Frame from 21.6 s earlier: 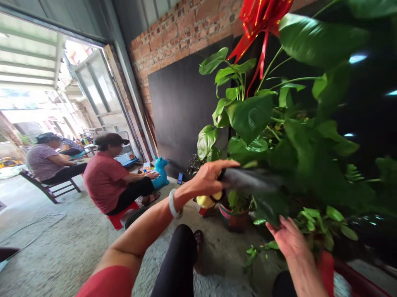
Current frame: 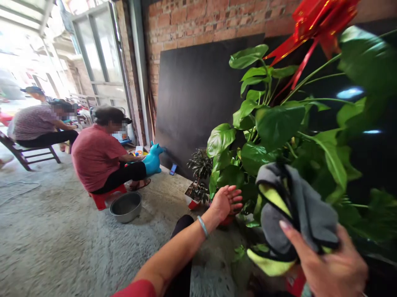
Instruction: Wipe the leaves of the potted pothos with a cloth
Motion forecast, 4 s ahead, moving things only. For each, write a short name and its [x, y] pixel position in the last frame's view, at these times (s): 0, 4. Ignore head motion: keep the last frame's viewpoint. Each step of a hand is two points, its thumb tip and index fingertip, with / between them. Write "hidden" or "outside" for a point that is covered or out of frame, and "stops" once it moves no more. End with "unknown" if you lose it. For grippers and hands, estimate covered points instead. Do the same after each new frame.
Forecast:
grey and yellow cloth: [290, 216] outside
left hand: [228, 186]/[234, 188] [324, 180]/[329, 181]
right hand: [282, 224]/[301, 223] outside

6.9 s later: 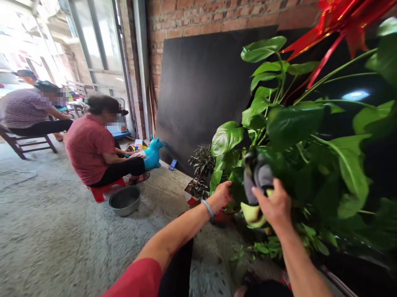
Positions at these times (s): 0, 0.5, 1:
grey and yellow cloth: [257, 186] [250, 206] [242, 175]
right hand: [256, 187]/[267, 182] [250, 198]/[260, 195] [241, 174]/[251, 167]

